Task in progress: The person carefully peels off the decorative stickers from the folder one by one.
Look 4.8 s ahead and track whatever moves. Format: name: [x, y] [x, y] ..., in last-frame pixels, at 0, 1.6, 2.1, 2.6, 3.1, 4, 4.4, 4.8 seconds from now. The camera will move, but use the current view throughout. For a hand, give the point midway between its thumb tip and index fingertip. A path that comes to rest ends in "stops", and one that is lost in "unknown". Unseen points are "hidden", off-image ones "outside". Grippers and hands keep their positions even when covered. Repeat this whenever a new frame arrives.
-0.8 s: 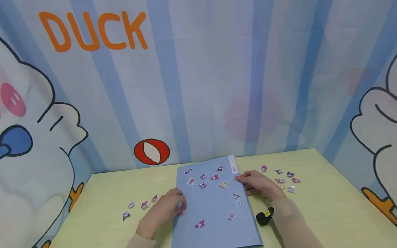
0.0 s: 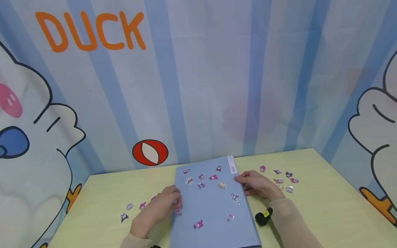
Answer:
light pink sticker: [179, 211] hidden hidden [104, 221] stops

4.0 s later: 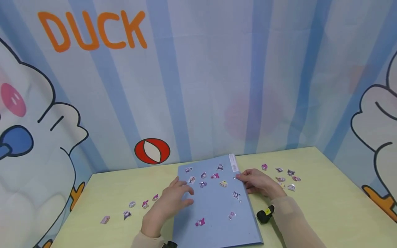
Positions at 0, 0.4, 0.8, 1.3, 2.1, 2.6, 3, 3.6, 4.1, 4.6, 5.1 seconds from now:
magenta bunny sticker: [200, 222] [200, 222] [200, 222] [201, 222] [200, 223] [200, 222] [190, 217] [156, 207] [140, 213] [135, 221] [134, 222]
left hand: [193, 194] [202, 206] [202, 211] [203, 211] [203, 212] [200, 211] [190, 203] [157, 197] [143, 202] [139, 209] unknown

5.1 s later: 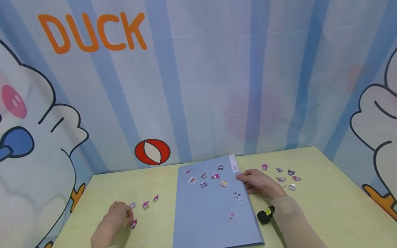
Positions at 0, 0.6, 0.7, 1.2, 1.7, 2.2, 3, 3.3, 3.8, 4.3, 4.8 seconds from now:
small pink and lilac sticker: [232, 216] [232, 216] [232, 216] [232, 216] [232, 216] [232, 216] [232, 216] [232, 216] [231, 216] [228, 210] [206, 199]

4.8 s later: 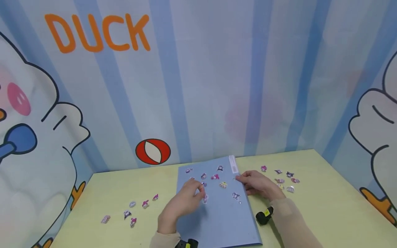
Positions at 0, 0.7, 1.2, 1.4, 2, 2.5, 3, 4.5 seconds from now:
small pink and lilac sticker: [205, 199] [162, 201] [152, 211] stops
left hand: [203, 190] [165, 192] [156, 201] [157, 200] [157, 197] [181, 187] [220, 187] [235, 190]

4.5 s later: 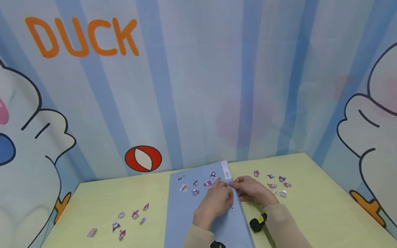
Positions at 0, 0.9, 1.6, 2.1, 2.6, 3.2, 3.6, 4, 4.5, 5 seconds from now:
purple and white character sticker: [230, 204] [201, 195] [153, 198] [125, 205] [110, 215] [107, 217] stops
left hand: [228, 196] [199, 188] [155, 191] [129, 197] [116, 206] [112, 209] [114, 206] [138, 193] [170, 182] [203, 180]

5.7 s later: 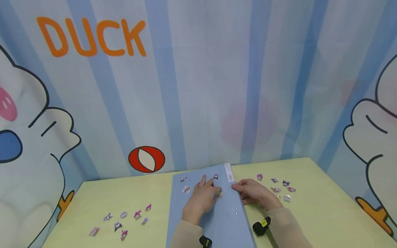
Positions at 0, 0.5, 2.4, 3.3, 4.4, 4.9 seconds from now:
yellow character sticker: [220, 194] [220, 195] [137, 205] stops
left hand: [217, 189] [216, 189] [139, 198] [138, 198] [191, 188] [194, 190]

